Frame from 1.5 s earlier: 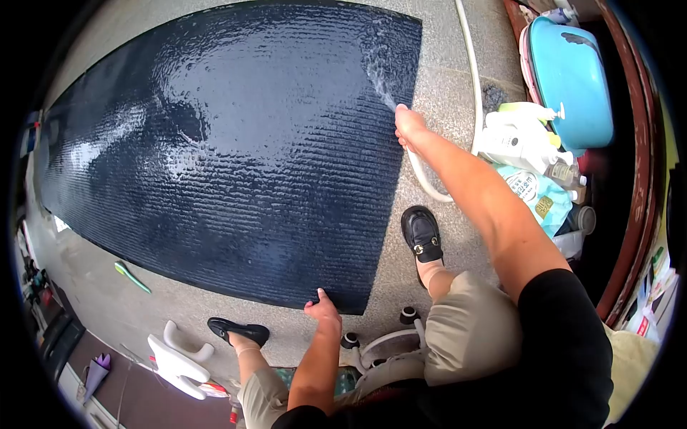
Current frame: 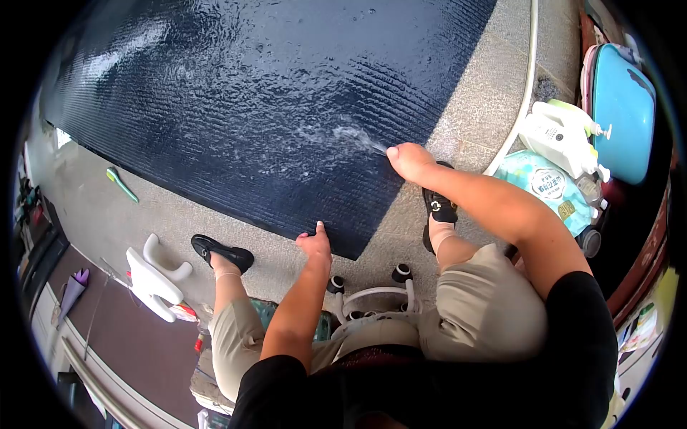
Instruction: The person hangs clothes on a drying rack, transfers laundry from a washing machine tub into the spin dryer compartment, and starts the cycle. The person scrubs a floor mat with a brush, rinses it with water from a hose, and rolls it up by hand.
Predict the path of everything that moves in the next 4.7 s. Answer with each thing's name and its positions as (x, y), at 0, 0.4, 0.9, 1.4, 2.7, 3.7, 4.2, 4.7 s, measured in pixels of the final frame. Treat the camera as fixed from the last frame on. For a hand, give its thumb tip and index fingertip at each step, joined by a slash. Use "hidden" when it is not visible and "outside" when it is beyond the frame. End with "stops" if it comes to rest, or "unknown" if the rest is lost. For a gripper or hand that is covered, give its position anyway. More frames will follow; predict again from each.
white water hose: (429, 177) (421, 170) (423, 165) (424, 163) (435, 135) (431, 134) (435, 136) (444, 128)
left hand: (318, 224)/(303, 233) (318, 225)/(303, 233) (344, 153)/(339, 145) (336, 121)/(332, 120) (325, 91)/(320, 84) (314, 30)/(311, 29) (333, 41)/(330, 30) (359, 60)/(350, 30)
right hand: (391, 147)/(399, 159) (384, 140)/(392, 152) (388, 132)/(392, 143) (391, 127)/(397, 142) (403, 74)/(404, 93) (395, 80)/(396, 99) (397, 84)/(398, 105) (424, 67)/(423, 82)

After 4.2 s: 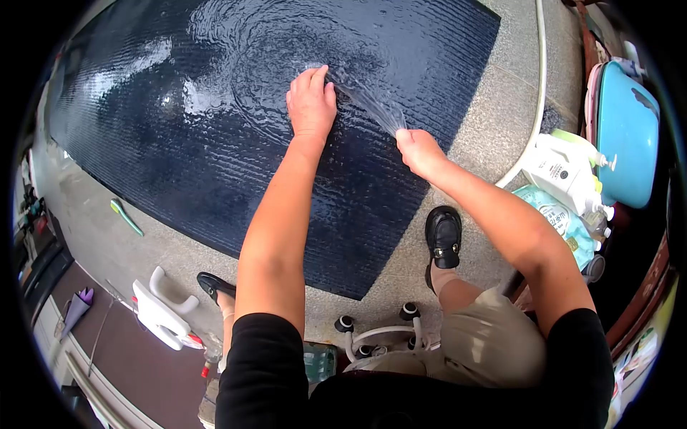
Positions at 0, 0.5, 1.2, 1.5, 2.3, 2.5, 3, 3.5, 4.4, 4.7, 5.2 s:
dark ribbed floor mat: (261, 121) (261, 121) (261, 121) (261, 121) (261, 121) (261, 121) (261, 121) (261, 121) (268, 126) (265, 125) (224, 114)
white water hose: (438, 187) (448, 178) (419, 206) (418, 222) (411, 229) (400, 219) (410, 239) (392, 234) (421, 203) (430, 205) (448, 188)
left hand: (332, 86)/(328, 74) (359, 106)/(350, 72) (361, 198)/(351, 172) (343, 202)/(324, 178) (271, 252)/(258, 259) (270, 252)/(259, 258) (292, 258)/(275, 257) (305, 263)/(285, 261) (390, 253)/(387, 235) (376, 247)/(377, 240) (302, 219)/(303, 214)
right hand: (399, 133)/(401, 153) (427, 112)/(426, 129) (383, 174)/(388, 185) (378, 200)/(390, 209) (367, 211)/(383, 218) (354, 202)/(370, 209) (365, 229)/(384, 234) (348, 224)/(367, 230) (382, 166)/(390, 189) (387, 155)/(394, 173) (410, 122)/(414, 141)

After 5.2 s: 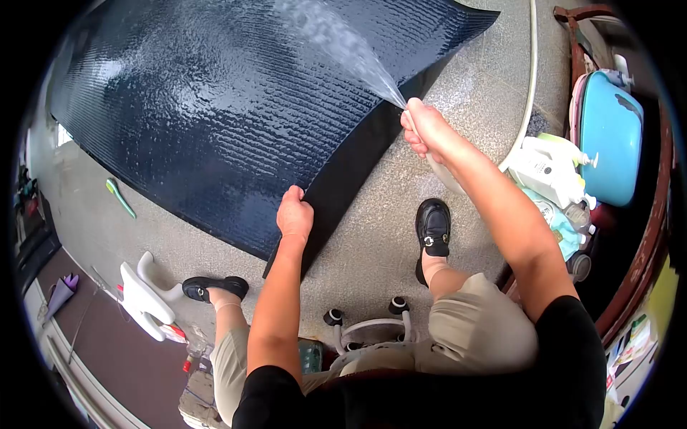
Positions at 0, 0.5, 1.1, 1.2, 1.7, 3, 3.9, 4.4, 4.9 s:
dark ribbed floor mat: (231, 102) (215, 79) (212, 80) (210, 78) (210, 77) (201, 82) (210, 102) (213, 108) (212, 90)
white water hose: (440, 169) (443, 170) (422, 148) (421, 149) (431, 130) (382, 140) (308, 165) (308, 141) (403, 85)
left hand: (300, 202)/(300, 198) (281, 191)/(281, 188) (286, 192)/(284, 180) (291, 196)/(288, 181) (332, 221)/(294, 189) (331, 225)/(290, 188) (330, 226)/(305, 199) (303, 211)/(290, 195) (300, 195)/(291, 190)
right hand: (408, 110)/(411, 127) (414, 108)/(416, 128) (399, 87)/(398, 108) (399, 86)/(397, 108) (413, 60)/(406, 81) (342, 93)/(351, 118) (250, 152)/(273, 168) (250, 119)/(262, 132) (355, 23)/(362, 45)

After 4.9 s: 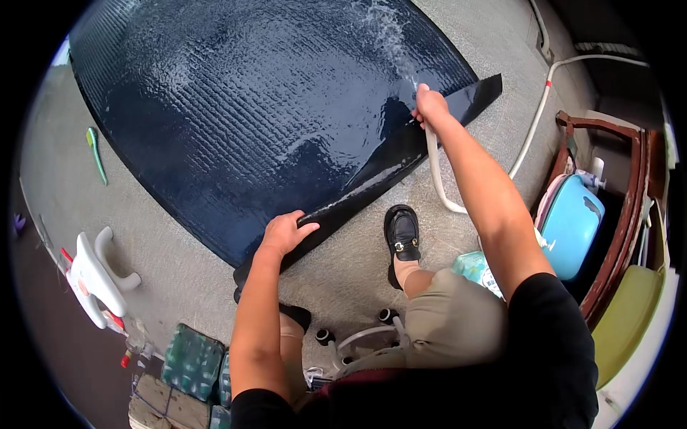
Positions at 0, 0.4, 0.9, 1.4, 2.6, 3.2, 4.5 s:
dark ribbed floor mat: (242, 80) (248, 69) (253, 64) (254, 68) (233, 77) (225, 85) (209, 56)
white water hose: (434, 159) (455, 149) (454, 134) (471, 110) (378, 135) (337, 184) (334, 165)
left hand: (317, 227)/(302, 217) (315, 227)/(305, 224) (303, 220)/(297, 224) (301, 222)/(295, 226) (306, 219)/(292, 189) (328, 224)/(302, 196) (276, 188)/(263, 164)
right hand: (419, 90)/(414, 110) (417, 141)/(430, 108) (435, 144)/(421, 98) (448, 124)/(436, 95) (338, 114)/(350, 118) (283, 155)/(299, 177) (285, 106)/(286, 121)

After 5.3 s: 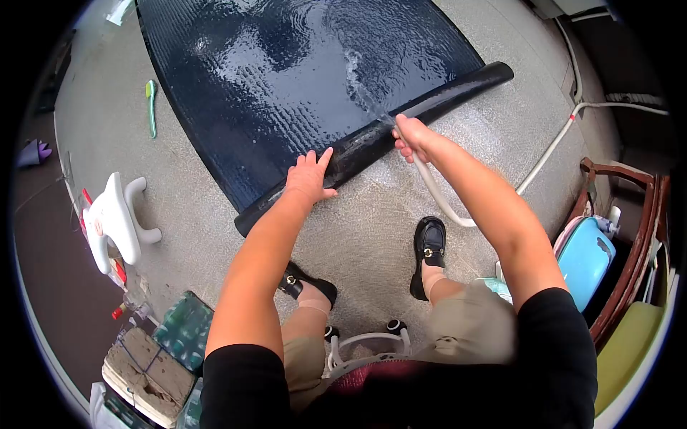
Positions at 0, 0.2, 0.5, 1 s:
dark ribbed floor mat: (288, 54) (278, 60) (271, 68) (250, 73)
white water hose: (427, 178) (410, 194) (396, 209) (486, 181)
left hand: (333, 197)/(327, 149) (317, 204)/(315, 161) (313, 212)/(306, 170) (300, 208)/(304, 164)
right hand: (395, 122)/(396, 135) (359, 149)/(366, 164) (342, 170)/(355, 190) (438, 102)/(443, 122)

